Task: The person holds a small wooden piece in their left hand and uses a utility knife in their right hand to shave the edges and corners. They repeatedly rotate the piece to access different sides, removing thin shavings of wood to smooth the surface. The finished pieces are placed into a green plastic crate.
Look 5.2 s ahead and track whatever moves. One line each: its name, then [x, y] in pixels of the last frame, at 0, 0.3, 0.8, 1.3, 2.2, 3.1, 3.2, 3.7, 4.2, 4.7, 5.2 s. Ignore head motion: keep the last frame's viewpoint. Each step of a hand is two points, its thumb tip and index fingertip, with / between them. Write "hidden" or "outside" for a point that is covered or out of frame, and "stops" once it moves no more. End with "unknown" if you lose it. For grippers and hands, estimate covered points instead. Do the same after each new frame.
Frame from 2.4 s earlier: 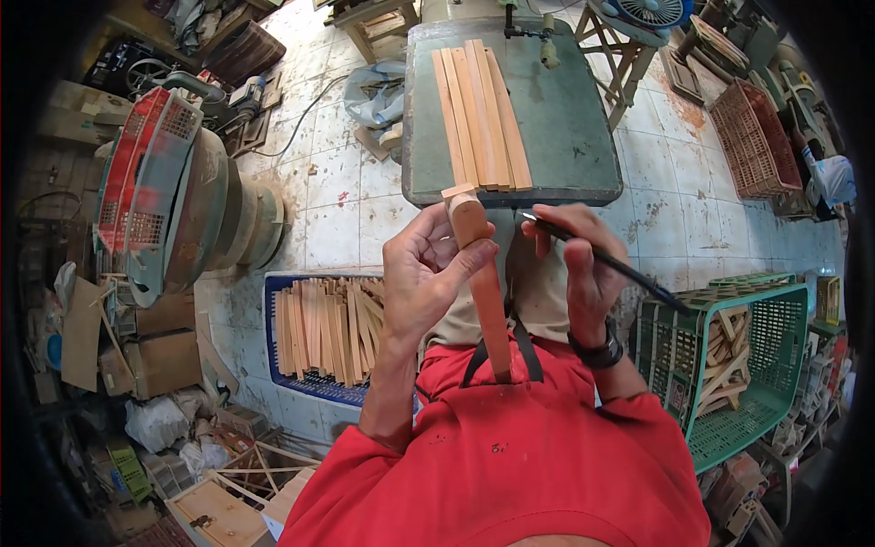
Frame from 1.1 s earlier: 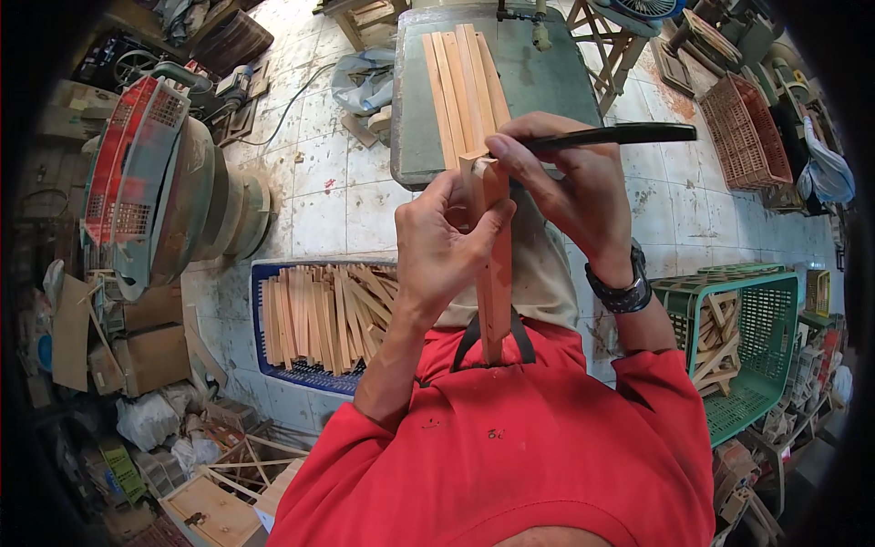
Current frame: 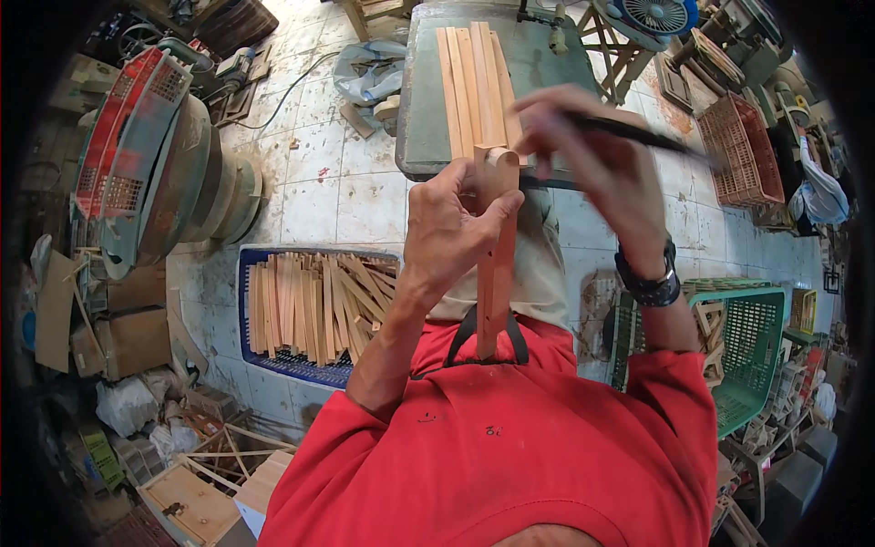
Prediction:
black pen: [626, 131] [521, 283] [635, 246] [607, 284] [494, 334] [485, 338] [487, 340] [508, 319] [525, 308] stops
round-ended wooden bar with holes: [500, 260] [491, 247] [612, 203] [595, 239] [469, 235] [457, 237] [457, 238] [465, 237] [467, 247] stops
flat square-ended wooden slat: [485, 263] [476, 250] [576, 224] [469, 172] [451, 238] [441, 235] [441, 236] [450, 237] [457, 246] stops
left hand: [511, 198]/[494, 185] [497, 190]/[484, 168] [520, 318]/[538, 276] [422, 108]/[397, 58] [439, 205]/[436, 137] [425, 213]/[421, 150] [430, 215]/[423, 149] [431, 209]/[432, 147] [429, 195]/[435, 140] stops
right hand: [542, 112]/[526, 126] [480, 260]/[498, 218] [617, 188]/[604, 176] [586, 241]/[589, 218] [460, 289]/[481, 240] [454, 294]/[476, 240] [455, 294]/[477, 241] [456, 292]/[471, 238] [473, 283]/[450, 264] stops

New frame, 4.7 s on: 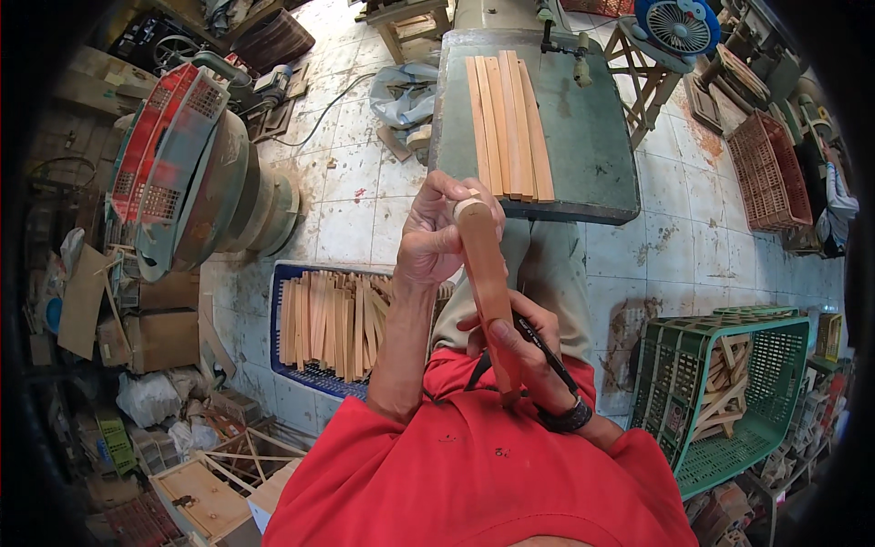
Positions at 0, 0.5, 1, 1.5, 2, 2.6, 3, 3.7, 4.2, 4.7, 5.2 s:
black pen: [543, 349] [543, 349] [543, 351] [542, 351] [543, 352] [555, 349] [642, 226] [631, 202] [637, 225] [626, 152] [598, 144]
round-ended wooden bar with holes: [489, 290] [489, 292] [488, 291] [487, 292] [488, 291] [496, 289] [501, 294] [507, 293] [507, 294] [521, 291] [517, 288]
flat square-ended wooden slat: [480, 289] [479, 291] [480, 288] [479, 289] [480, 288] [490, 285] [496, 289] [502, 290] [502, 291] [507, 297] [502, 300]
left hand: [452, 236]/[458, 187] [454, 237]/[457, 190] [453, 242]/[479, 148] [452, 243]/[480, 149] [454, 238]/[487, 152] [504, 259]/[492, 222] [510, 257]/[499, 217] [520, 257]/[508, 222] [521, 257]/[509, 222] [535, 236]/[513, 230] [533, 236]/[510, 232]
right hand: [494, 321]/[474, 296] [495, 325]/[474, 299] [493, 323]/[473, 301] [490, 323]/[472, 301] [493, 323]/[474, 301] [503, 325]/[492, 281] [578, 200]/[559, 182] [541, 189]/[531, 185] [553, 201]/[542, 201] [512, 170]/[525, 166] [502, 175]/[507, 164]

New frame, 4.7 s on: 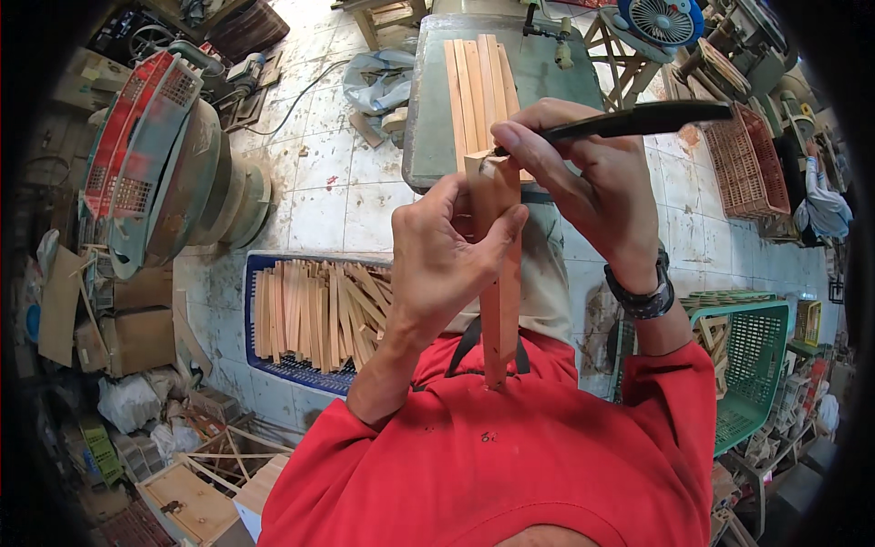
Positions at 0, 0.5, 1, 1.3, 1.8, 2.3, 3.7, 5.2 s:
black pen: [612, 124] [584, 117] [556, 155] [611, 216] [527, 332] [547, 330] [573, 319] [539, 298]
round-ended wooden bar with holes: [505, 267] [500, 264] [501, 270] [489, 263] [513, 262] [529, 277] [584, 262] [504, 257]
flat square-ended wooden slat: [489, 273] [484, 277] [485, 282] [472, 269] [480, 257] [492, 247] [455, 144] [490, 262]
left hand: [518, 211]/[494, 206] [515, 211]/[491, 208] [512, 210]/[490, 198] [497, 213]/[486, 192] [475, 201]/[480, 180] [486, 174]/[491, 161] [448, 125]/[459, 118] [502, 213]/[483, 146]
right hand: [498, 139]/[510, 137] [486, 146]/[490, 136] [477, 177]/[487, 167] [568, 186]/[557, 169] [482, 288]/[495, 248] [505, 303]/[513, 275] [557, 270]/[578, 247] [491, 271]/[482, 240]

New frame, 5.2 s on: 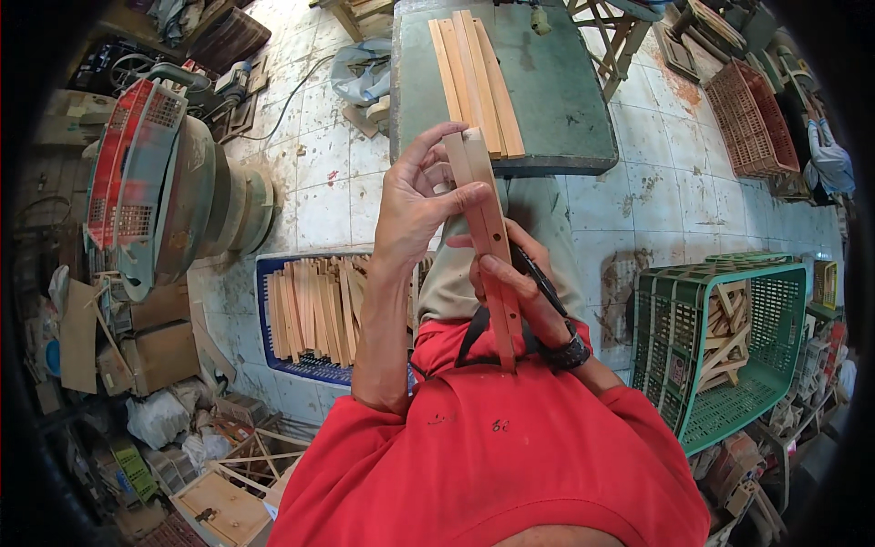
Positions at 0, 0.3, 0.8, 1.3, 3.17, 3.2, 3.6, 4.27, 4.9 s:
black pen: [539, 279] [536, 306] [542, 287] [545, 304] [539, 309] [539, 309] [540, 314] [534, 325] [534, 321]
round-ended wooden bar with holes: [498, 239] [497, 249] [491, 260] [482, 261] [471, 260] stops
flat square-ended wooden slat: [483, 246] [480, 249] [471, 263] [462, 262] [454, 264] stops
left hand: [489, 194]/[463, 126] [490, 209]/[461, 134] [476, 231]/[448, 145] [437, 219]/[459, 175] [433, 234]/[449, 193] [433, 231]/[448, 191] [426, 225]/[463, 157] [437, 214]/[435, 154] [456, 209]/[440, 159]
right hand: [486, 256]/[475, 224] [482, 275]/[477, 237] [508, 273]/[461, 258] [503, 289]/[459, 269] [482, 289]/[452, 261] [483, 290]/[452, 261] [479, 288]/[453, 260] [472, 298]/[455, 266] [472, 295]/[457, 265]

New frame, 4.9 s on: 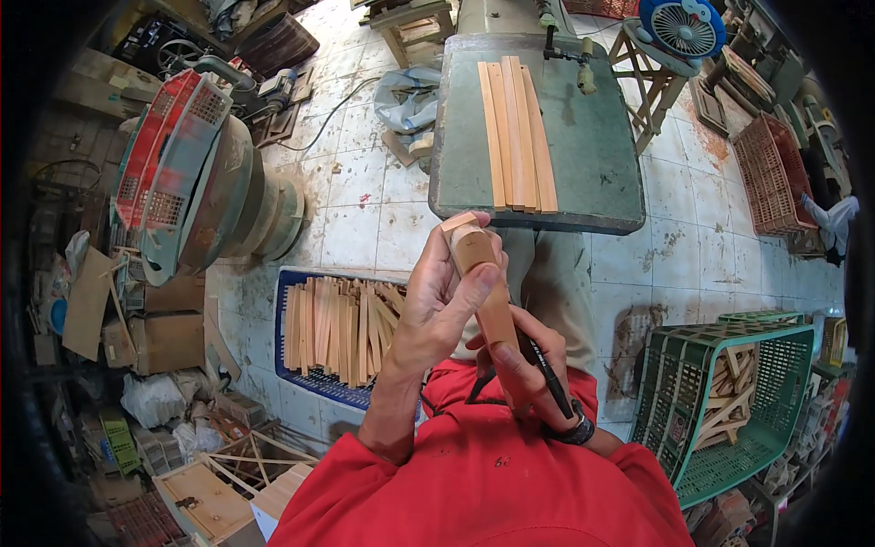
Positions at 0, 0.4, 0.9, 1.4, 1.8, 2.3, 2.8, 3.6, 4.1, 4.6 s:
black pen: [548, 376] [551, 360] [639, 252] [635, 239] [638, 221] [601, 207] [501, 108] [536, 352] [657, 290] [665, 370]
round-ended wooden bar with holes: [494, 313] [495, 312] [507, 329] [507, 328] [515, 323] [515, 323] [519, 330] [510, 298] [637, 256] [693, 328]
flat square-ended wooden slat: [483, 313] [485, 312] [497, 326] [497, 326] [498, 325] [498, 329] [504, 334] [494, 303] [602, 265] [513, 196]
left hand: [494, 269]/[482, 215] [494, 268]/[485, 216] [511, 284]/[497, 219] [512, 283]/[503, 222] [515, 254]/[505, 214] [515, 249]/[506, 214] [523, 249]/[507, 202] [509, 224]/[503, 195] [557, 333]/[555, 305] [380, 190]/[369, 162]
right hand: [496, 347]/[483, 314] [519, 330]/[500, 296] [542, 242]/[535, 228] [541, 237]/[534, 225] [522, 222]/[519, 210] [500, 234]/[493, 209] [454, 214]/[489, 200] [490, 324]/[509, 287] [651, 246]/[638, 221] [680, 317]/[701, 302]

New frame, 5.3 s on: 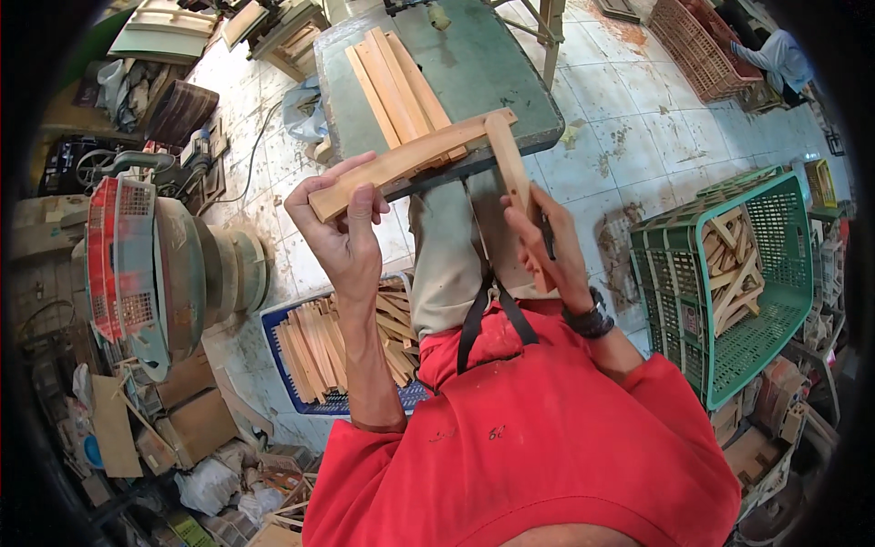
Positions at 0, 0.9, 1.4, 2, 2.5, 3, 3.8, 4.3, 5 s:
black pen: [545, 232] [625, 246] [487, 282] [480, 266] [486, 285] [460, 227] [509, 321] [511, 331] [506, 322]
round-ended wooden bar with holes: [521, 200] [604, 160] [428, 249] [421, 244] [414, 255] [383, 203] [422, 281] [422, 285] [408, 288]
flat square-ended wooden slat: [413, 155] [366, 205] [415, 260] [415, 266] [400, 265] [370, 215] [404, 290] [403, 293] [393, 295]
left hand: [366, 182]/[330, 181] [264, 164]/[247, 140] [383, 175]/[370, 145] [381, 183]/[361, 148] [368, 194]/[339, 156] [331, 154]/[302, 115] [380, 262]/[337, 200] [375, 272]/[333, 204] [361, 281]/[331, 219]
right hand: [509, 211]/[509, 200] [576, 175]/[574, 142] [428, 270]/[418, 253] [419, 258]/[407, 253] [411, 277]/[401, 250] [399, 230]/[373, 212] [446, 317]/[421, 282] [443, 327]/[420, 275] [437, 324]/[413, 285]

